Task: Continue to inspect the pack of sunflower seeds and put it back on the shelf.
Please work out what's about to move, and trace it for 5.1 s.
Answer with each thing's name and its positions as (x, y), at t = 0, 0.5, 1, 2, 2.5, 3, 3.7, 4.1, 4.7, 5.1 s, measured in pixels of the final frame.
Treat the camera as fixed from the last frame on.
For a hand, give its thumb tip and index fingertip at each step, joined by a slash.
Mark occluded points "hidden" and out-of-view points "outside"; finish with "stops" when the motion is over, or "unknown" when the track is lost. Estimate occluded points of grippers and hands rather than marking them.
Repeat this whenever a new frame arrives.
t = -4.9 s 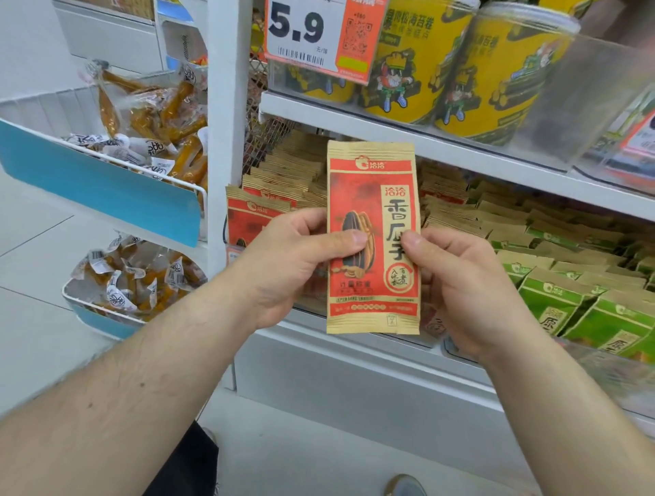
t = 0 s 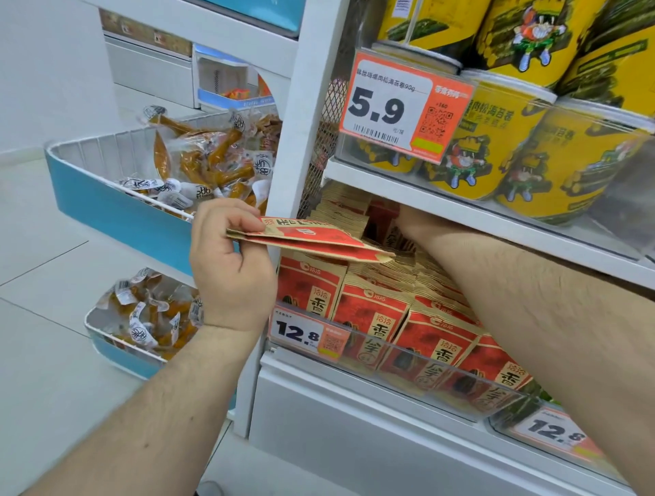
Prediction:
red and tan sunflower seed pack: hidden hidden (380, 218) (393, 225) (402, 230) stops
red and tan sunflower seed pack: (312, 239) (315, 237) (319, 239) (339, 222) (406, 361) (411, 381) (406, 387) (409, 393) (417, 397) (419, 398)
left hand: (246, 225)/(258, 219) (257, 224)/(259, 218) (257, 230)/(263, 221) (275, 196)/(253, 166) (389, 292)/(391, 282) (403, 308)/(405, 303) (398, 312)/(403, 312) (408, 309)/(400, 324) (409, 315)/(412, 322) (410, 317)/(411, 328)

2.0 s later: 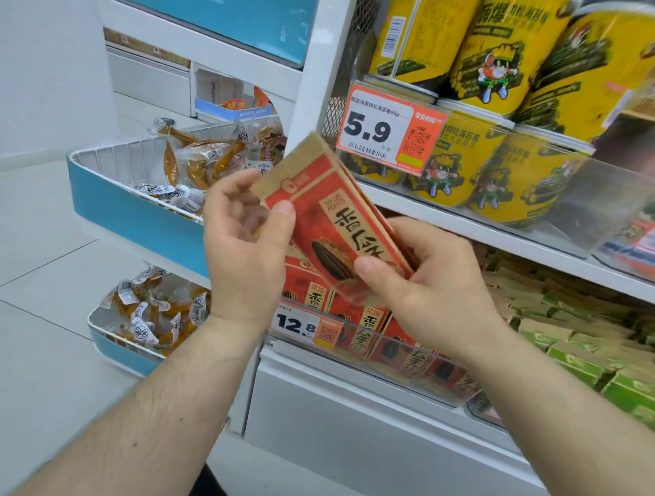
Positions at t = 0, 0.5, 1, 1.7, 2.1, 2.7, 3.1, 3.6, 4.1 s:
red and tan sunflower seed pack: (336, 222) (391, 343) (396, 360) (391, 365) (394, 370) (400, 372) (402, 372) (388, 343) (386, 295)
left hand: (284, 200)/(267, 176) (377, 284)/(379, 276) (389, 298)/(391, 294) (385, 302)/(389, 301) (393, 298)/(387, 311) (394, 302)/(396, 310) (394, 304)/(395, 314) (375, 275)/(370, 286) (382, 294)/(384, 282)
right hand: (356, 259)/(350, 241) (406, 281)/(396, 289) (432, 290)/(412, 314) (431, 295)/(409, 319) (430, 297)/(409, 326) (429, 298)/(423, 321) (427, 300)/(426, 321) (407, 320)/(402, 343) (409, 374)/(391, 331)

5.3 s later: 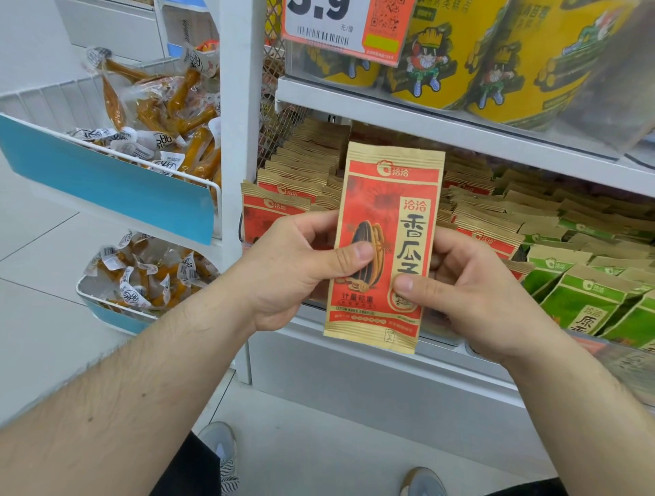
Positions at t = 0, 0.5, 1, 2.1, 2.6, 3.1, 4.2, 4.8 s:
red and tan sunflower seed pack: (385, 248) (410, 293) (382, 287) (380, 306) (371, 253) (365, 250) (366, 251) (360, 233)
left hand: (369, 253)/(383, 231) (390, 269)/(384, 244) (394, 239)/(378, 233) (377, 271)/(388, 264) (367, 252)/(375, 236) (359, 237)/(371, 229) (359, 237)/(371, 232) (354, 220)/(362, 221)
right hand: (390, 282)/(382, 247) (436, 263)/(376, 227) (324, 311)/(389, 238) (425, 227)/(414, 250) (397, 252)/(382, 263) (399, 263)/(365, 259) (393, 267)/(399, 291) (398, 321)/(403, 264)

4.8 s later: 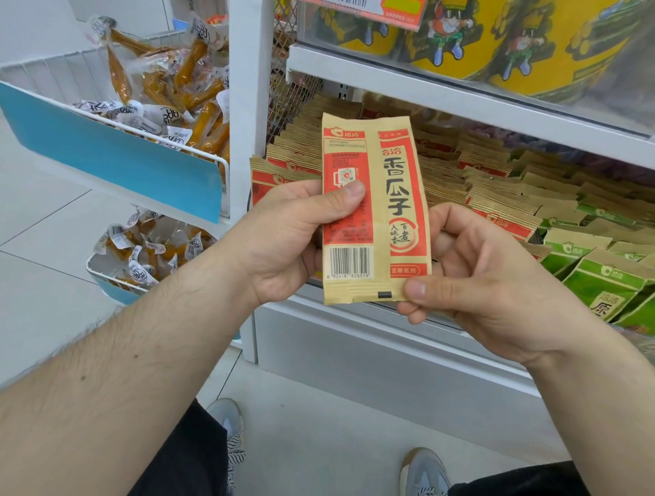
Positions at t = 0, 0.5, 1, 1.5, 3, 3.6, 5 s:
red and tan sunflower seed pack: (374, 210) (372, 212) (383, 201) (394, 212) (440, 264) (454, 267) (445, 146)
left hand: (368, 195)/(374, 199) (360, 199)/(374, 199) (371, 197)/(380, 198) (380, 215)/(380, 206) (447, 234)/(444, 229) (395, 152)/(380, 155) (364, 189)/(355, 174)
right hand: (412, 298)/(417, 242) (408, 301)/(413, 242) (410, 237)/(403, 223) (421, 227)/(390, 244) (492, 230)/(440, 242) (472, 249)/(469, 262) (456, 178)/(463, 126)

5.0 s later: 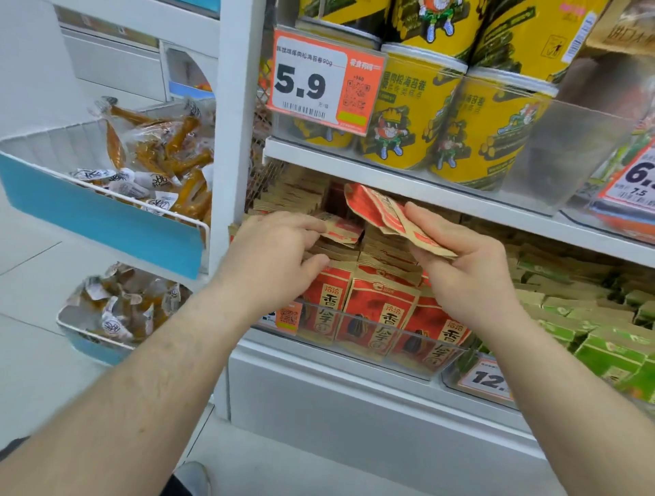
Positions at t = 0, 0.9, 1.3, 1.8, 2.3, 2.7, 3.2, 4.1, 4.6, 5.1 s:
red and tan sunflower seed pack: (394, 220) (342, 197) (339, 203) (338, 196) (338, 194) (332, 196) (335, 201) (347, 220) stops
red and tan sunflower seed pack: (333, 229) (296, 213) (251, 205) (248, 201) (250, 201) (248, 203) (271, 200) (353, 338) (363, 334) (355, 290)
left hand: (329, 253)/(323, 238) (226, 216)/(244, 201) (177, 199)/(187, 187) (175, 196)/(182, 185) (175, 198)/(183, 186) (177, 195)/(184, 183) (205, 173)/(177, 148) (336, 266)/(334, 289) (350, 291)/(359, 297) (348, 284)/(351, 281)
right hand: (405, 246)/(407, 204) (356, 203)/(356, 200) (350, 209)/(350, 204) (343, 217)/(349, 205) (342, 222)/(348, 213) (326, 222)/(333, 194) (308, 224)/(303, 205) (383, 276)/(360, 308) (395, 271)/(370, 304) (385, 298)/(369, 311)

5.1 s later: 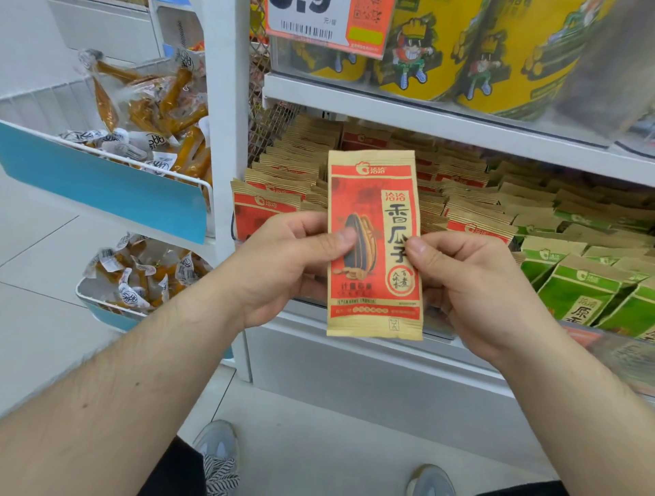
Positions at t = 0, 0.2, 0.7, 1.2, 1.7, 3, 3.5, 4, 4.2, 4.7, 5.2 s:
red and tan sunflower seed pack: (374, 243) (368, 232) (363, 219) (370, 229) (380, 270) (369, 249) (369, 248) (365, 239) (367, 218) (361, 238) (386, 268)
left hand: (366, 236)/(369, 234) (347, 236)/(364, 233) (343, 236)/(356, 217) (336, 238)/(362, 232) (341, 246)/(361, 240) (347, 232)/(363, 226) (347, 238)/(370, 236) (347, 228)/(363, 227) (316, 189)/(363, 226) (353, 246)/(348, 225) (383, 287)/(367, 262)
right hand: (409, 250)/(390, 266) (391, 272)/(381, 277) (389, 325)/(365, 268) (399, 300)/(368, 260) (363, 277)/(412, 272) (384, 264)/(381, 283) (406, 259)/(377, 277) (407, 282)/(376, 281) (393, 277)/(364, 277) (399, 245)/(367, 266) (408, 247)/(398, 252)

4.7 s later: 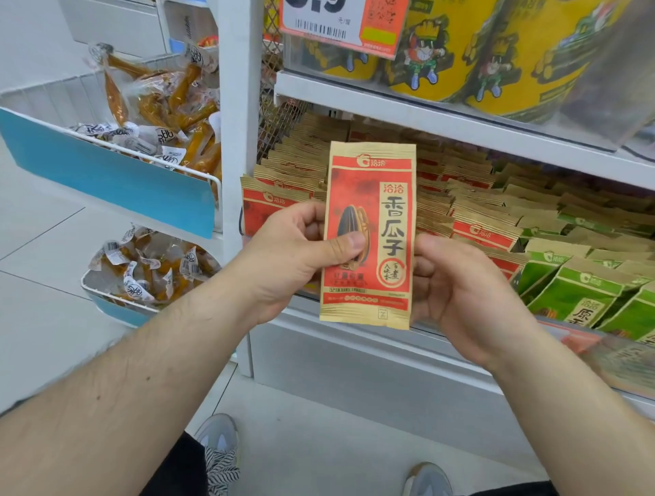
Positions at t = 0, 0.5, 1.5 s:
red and tan sunflower seed pack: (368, 235) (393, 265) (434, 283)
left hand: (361, 243)/(355, 222) (390, 283)/(374, 259) (388, 168)/(353, 180)
right hand: (407, 243)/(374, 263) (416, 245)/(406, 250) (450, 268)/(445, 266)

